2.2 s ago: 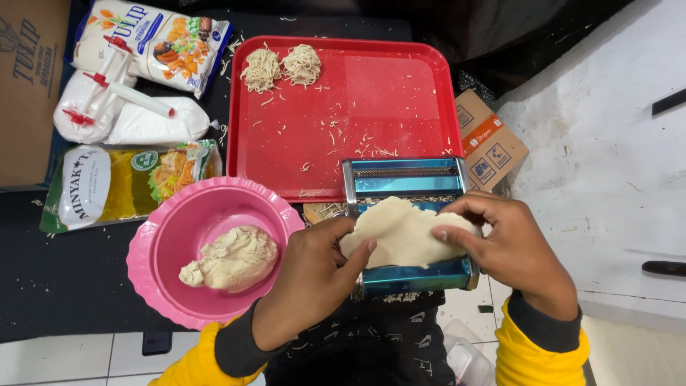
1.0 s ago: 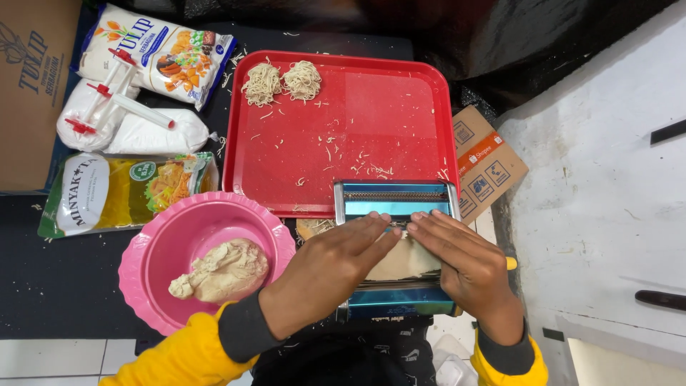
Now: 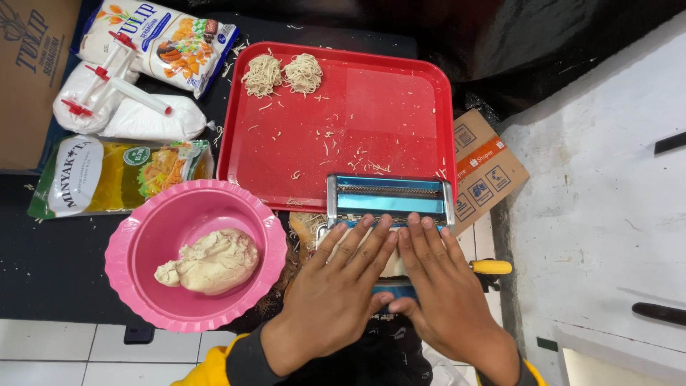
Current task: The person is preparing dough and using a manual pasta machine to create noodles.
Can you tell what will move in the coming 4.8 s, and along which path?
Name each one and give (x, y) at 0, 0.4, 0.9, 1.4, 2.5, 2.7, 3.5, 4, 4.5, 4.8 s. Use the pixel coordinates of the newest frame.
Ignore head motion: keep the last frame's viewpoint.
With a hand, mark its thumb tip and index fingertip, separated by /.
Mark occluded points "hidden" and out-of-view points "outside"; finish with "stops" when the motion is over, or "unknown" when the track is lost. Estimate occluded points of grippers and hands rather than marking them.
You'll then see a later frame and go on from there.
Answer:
flattened dough sheet: (393, 261) (419, 250) (386, 248) (387, 245) (404, 243) (414, 242) (402, 240) (354, 244) (357, 243) (374, 235)
left hand: (394, 295)/(397, 233) (421, 257)/(411, 244) (366, 248)/(356, 227) (345, 235)/(389, 222) (403, 267)/(409, 217) (410, 287)/(414, 230) (383, 236)/(389, 216) (331, 232)/(347, 225) (337, 279)/(346, 230) (379, 282)/(367, 229)
right hand: (386, 302)/(400, 235) (434, 244)/(433, 246) (426, 253)/(431, 247) (412, 237)/(401, 207) (420, 264)/(413, 218) (448, 238)/(438, 217) (438, 255)/(435, 228) (355, 255)/(353, 215) (352, 279)/(359, 218) (369, 274)/(359, 228)

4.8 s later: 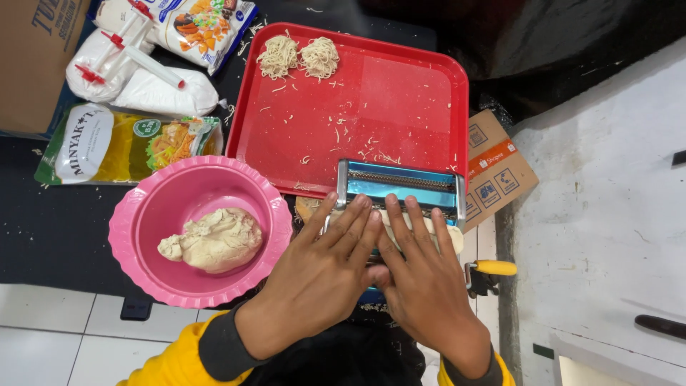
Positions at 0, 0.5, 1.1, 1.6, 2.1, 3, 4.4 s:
flattened dough sheet: (386, 223) (415, 236) (434, 246) (432, 252) (407, 246) (444, 237) (399, 229)
pasta machine crank with yellow handle: (496, 267) (496, 267) (496, 267) (496, 267) (490, 277) (484, 286) (530, 359)
left hand: (389, 271)/(379, 216) (411, 236)/(405, 209) (426, 243)/(415, 245) (436, 254)/(420, 246) (374, 262)/(382, 229) (464, 248)/(465, 231) (420, 219)/(415, 204)
right hand: (378, 263)/(372, 215) (445, 235)/(448, 215) (452, 253)/(449, 242) (456, 248)/(454, 249) (460, 254)/(460, 239) (477, 291)/(476, 271) (516, 364)/(507, 353)

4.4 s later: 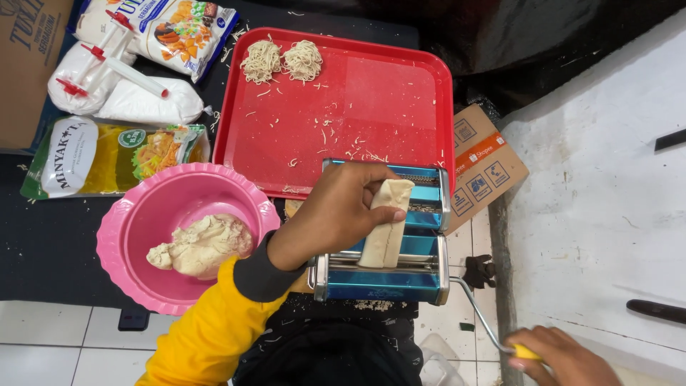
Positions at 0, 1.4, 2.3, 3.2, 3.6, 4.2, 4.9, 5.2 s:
flattened dough sheet: (386, 227) (377, 245) (379, 267) (412, 303) (404, 266) (386, 253) (389, 279) (375, 252)
pasta machine crank with yellow handle: (523, 351) (466, 247) (469, 278) (560, 243) stops
left hand: (407, 217)/(402, 202) (347, 257)/(337, 263) (371, 300)/(376, 308) (423, 329)/(424, 308) (386, 338)/(416, 301) (363, 242)/(409, 246) (378, 302)/(396, 293) (363, 262)/(366, 242)
right hand: (511, 357)/(502, 347) (455, 234)/(466, 255) (453, 269)/(468, 286) (407, 349)/(396, 329) (428, 210)/(419, 178) (365, 379)/(354, 297) (419, 270)/(419, 260) (436, 282)/(434, 255)

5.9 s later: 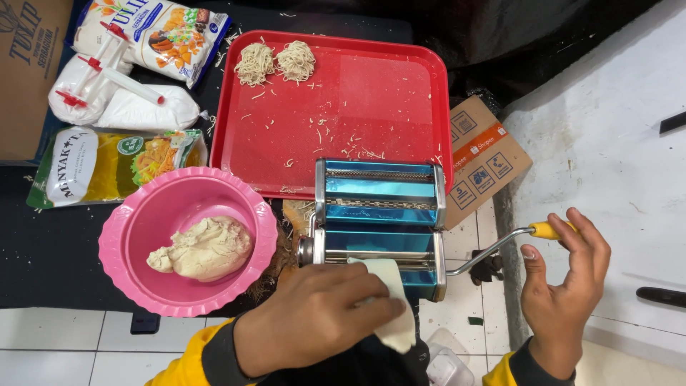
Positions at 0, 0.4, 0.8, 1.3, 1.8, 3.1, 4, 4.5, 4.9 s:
flattened dough sheet: (392, 300) (394, 281) (377, 223) (377, 223) (377, 223) (377, 223) (394, 326) (383, 258) (374, 252)
pasta machine crank with yellow handle: (550, 229) (486, 220) (483, 297) (568, 329) (464, 273) (570, 259) (493, 293) stops
left hand: (383, 299)/(394, 302) (396, 288)/(405, 267) (342, 206)/(318, 173) (337, 210)/(328, 185) (332, 213)/(321, 187) (355, 322)/(344, 318) (399, 309)/(397, 291) (373, 252)/(375, 215) (355, 216)/(363, 193)
right hand: (533, 243)/(554, 219) (488, 222)/(480, 210) (456, 300)/(472, 299) (530, 300)/(568, 362) (458, 268)/(474, 278) (534, 246)/(563, 264) (425, 329)/(440, 293) (408, 280)/(399, 276) (408, 343)/(387, 309)

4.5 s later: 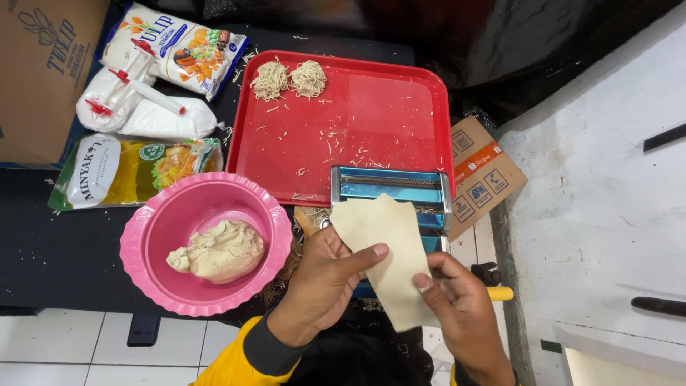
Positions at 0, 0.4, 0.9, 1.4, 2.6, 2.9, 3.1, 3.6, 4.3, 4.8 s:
flattened dough sheet: (391, 257) (384, 253) (397, 253) (399, 247) (417, 236) (408, 239) (400, 255) (405, 252) (386, 252) (386, 252)
pasta machine crank with yellow handle: (497, 293) (497, 293) (497, 293) (497, 293) (497, 293) (497, 293) (497, 293) (490, 302) (515, 342) (531, 226)
left hand: (386, 247)/(386, 214) (368, 215)/(374, 195) (386, 231)/(411, 215) (402, 255)/(415, 230) (407, 268)/(407, 235) (409, 254)/(405, 240) (395, 263)/(395, 249) (396, 259)/(401, 234) (349, 212)/(330, 180) (350, 210)/(329, 178)
right hand: (416, 276)/(408, 273) (417, 337)/(396, 305) (409, 287)/(413, 272) (423, 231)/(432, 206) (418, 269)/(438, 256) (408, 261)/(415, 233) (454, 259)/(451, 244) (481, 298)/(473, 298) (492, 338)/(509, 346) (512, 209)/(527, 228)

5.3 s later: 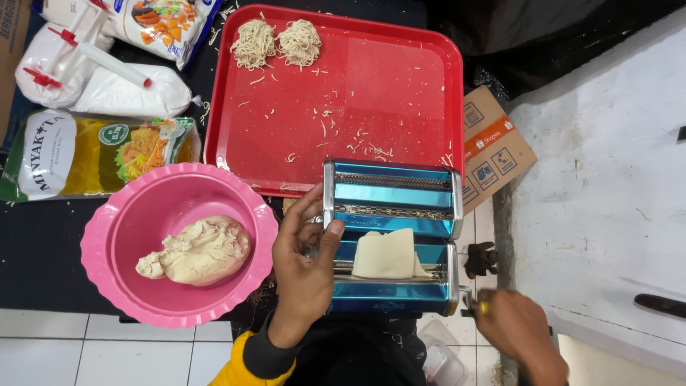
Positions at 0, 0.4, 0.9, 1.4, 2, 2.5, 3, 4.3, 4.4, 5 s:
flattened dough sheet: (387, 255) (387, 255) (387, 255) (387, 255) (375, 315) outside (419, 292) (400, 235) (397, 237) (396, 251)
pasta machine crank with yellow handle: (482, 308) (587, 284) (477, 292) (582, 275) (482, 304) (515, 333) hidden hidden hidden hidden
left hand: (339, 222)/(320, 185) (339, 223)/(323, 190) (337, 224)/(320, 190) (310, 311)/(308, 305) (370, 314)/(334, 341) outside (390, 326)/(405, 287) (345, 259)/(356, 255) (357, 259)/(361, 263) (361, 226)/(367, 211)
right hand: (488, 311)/(482, 316) (550, 269)/(582, 289) (479, 294)/(476, 292) (544, 258)/(579, 277) (455, 303)/(471, 291) outside/(419, 326) (442, 267)/(466, 237) (422, 269)/(418, 252) (423, 269)/(419, 249) (437, 242)/(428, 226)

